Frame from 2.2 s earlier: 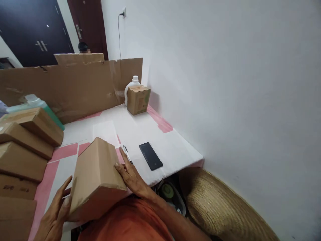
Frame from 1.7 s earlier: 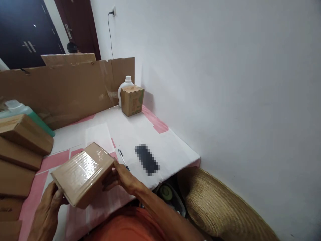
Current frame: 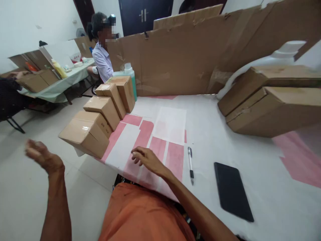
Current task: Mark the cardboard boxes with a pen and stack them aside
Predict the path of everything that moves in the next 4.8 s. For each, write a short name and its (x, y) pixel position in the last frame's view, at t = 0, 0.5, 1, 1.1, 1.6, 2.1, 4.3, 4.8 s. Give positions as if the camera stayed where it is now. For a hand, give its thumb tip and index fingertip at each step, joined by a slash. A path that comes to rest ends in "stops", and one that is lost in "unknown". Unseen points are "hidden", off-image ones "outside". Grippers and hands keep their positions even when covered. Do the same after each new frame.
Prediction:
cardboard box with a blackened corner hole: (85, 134) (114, 140) (144, 138) (148, 134) (157, 136) (156, 160) (165, 223) (172, 227)
left hand: (40, 141)/(31, 138) (104, 166)/(107, 155) (150, 184)/(143, 153) (150, 183)/(143, 149) (144, 170)/(134, 132) (137, 161)/(134, 141) (161, 183)/(164, 170) (163, 195)/(168, 175)
right hand: (132, 152)/(131, 155) (125, 154)/(130, 141) (179, 142)/(162, 142) (185, 141)/(167, 142) (204, 143)/(182, 136) (201, 150)/(186, 138) (185, 179)/(178, 174) (192, 172)/(193, 174)

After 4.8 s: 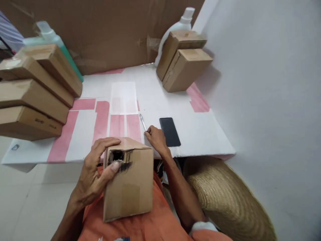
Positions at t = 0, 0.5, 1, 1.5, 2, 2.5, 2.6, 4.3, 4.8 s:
cardboard box with a blackened corner hole: (129, 181) (120, 182) (119, 180) (119, 180) (121, 179) (115, 180) (115, 179) hidden hidden
black and clear pen: (144, 125) (165, 163) (171, 156) (171, 158) (170, 154) (146, 119) (139, 121) (138, 128) (138, 128)
black smartphone: (170, 131) (170, 131) (170, 131) (170, 131) (170, 131) (170, 131) (170, 131) (110, 176) (99, 175)
left hand: (117, 162)/(119, 144) (116, 171)/(114, 142) (116, 170)/(112, 141) (116, 168)/(112, 141) (115, 168)/(111, 142) (106, 162)/(105, 140) (106, 161)/(105, 140) unknown
right hand: (146, 133)/(146, 134) (130, 168)/(131, 163) (137, 156)/(133, 158) (132, 158)/(131, 162) (129, 151)/(128, 152) (141, 124)/(147, 129) (135, 125)/(145, 130) (131, 158)/(102, 171) (123, 160)/(110, 175)

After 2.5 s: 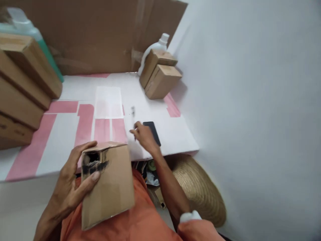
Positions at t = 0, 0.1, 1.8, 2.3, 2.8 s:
black and clear pen: (134, 123) (127, 124) (127, 132) stops
black smartphone: (152, 133) (152, 133) (109, 176) (100, 176) (143, 150)
right hand: (129, 127)/(135, 131) (123, 128)/(133, 132) (129, 158)/(96, 176) (122, 160)/(106, 178) (161, 142)/(131, 148)

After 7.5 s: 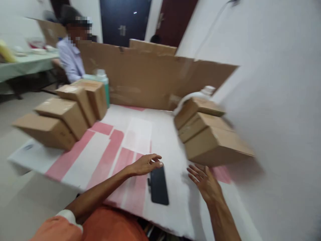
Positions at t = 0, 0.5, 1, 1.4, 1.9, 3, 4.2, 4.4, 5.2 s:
flat cardboard box with a black ring mark: (44, 131) (44, 131) (85, 142) (105, 157) (110, 165) (110, 208) (120, 203) stops
black and clear pen: (149, 181) (149, 181) (149, 181) (149, 181) (149, 181) (149, 181) (168, 186) (143, 191) (149, 188)
left hand: (163, 163)/(161, 159) outside (65, 165)/(72, 155) (78, 191)/(85, 160) (78, 189)/(85, 153) (108, 180)/(102, 160) (118, 189)/(111, 160) (119, 192)/(112, 161) (118, 192)/(112, 160)
right hand: (201, 160)/(194, 164) (96, 160)/(97, 163) (97, 154)/(102, 143) (130, 157)/(126, 151) (136, 168)/(132, 151) (110, 172)/(117, 167) (149, 178)/(149, 178) (126, 184)/(124, 182) (131, 182)/(131, 187)

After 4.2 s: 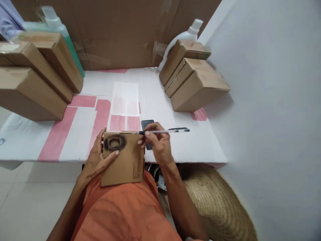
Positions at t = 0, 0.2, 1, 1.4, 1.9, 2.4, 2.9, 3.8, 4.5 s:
flat cardboard box with a black ring mark: (123, 159) (121, 160) (122, 159) (120, 157) (102, 159) (118, 158) (123, 158) (109, 157) (122, 156)
black and clear pen: (161, 131) (139, 141) (144, 137) (156, 121) (133, 124) (129, 125) stops
black smartphone: (147, 129) (147, 129) (147, 129) (147, 129) (147, 129) (150, 133) (151, 135) (123, 150) (151, 142)
left hand: (118, 149)/(104, 128) (119, 151)/(106, 129) (118, 151)/(105, 128) (114, 149)/(98, 130) (95, 147)/(84, 135) (112, 147)/(99, 130) (115, 147)/(101, 130) (115, 143)/(105, 129) (117, 145)/(103, 129)
right hand: (144, 131)/(144, 131) (122, 141)/(121, 141) (128, 139)/(128, 143) (140, 125)/(143, 128) (132, 134)/(134, 134) (148, 140)/(157, 135) (148, 140)/(151, 138) (137, 142)/(115, 151) (161, 137)/(140, 144)

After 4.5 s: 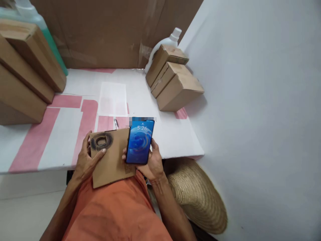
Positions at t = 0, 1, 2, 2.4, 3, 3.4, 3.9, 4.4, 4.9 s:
flat cardboard box with a black ring mark: (111, 157) (112, 157) (117, 155) (187, 126) (191, 101) (185, 104) stops
cardboard box with glossy tape: (20, 97) (20, 97) (20, 97) (20, 97) (20, 97) (20, 97) outside (65, 113) (86, 134)
black smartphone: (140, 141) (143, 136) stops
left hand: (106, 147)/(91, 131) (104, 146)/(88, 132) (93, 154)/(88, 136) (167, 129)/(158, 116) (174, 116)/(166, 110) (30, 104)/(13, 94) outside (58, 141)/(62, 130) (98, 169)/(90, 154)
right hand: (149, 136)/(129, 144) (149, 128)/(150, 141) (129, 169)/(134, 136) (208, 128)/(190, 126) (201, 112)/(198, 117) (154, 122)/(153, 123) (74, 131)/(75, 125) (92, 128)/(96, 115) (106, 127)/(99, 125)

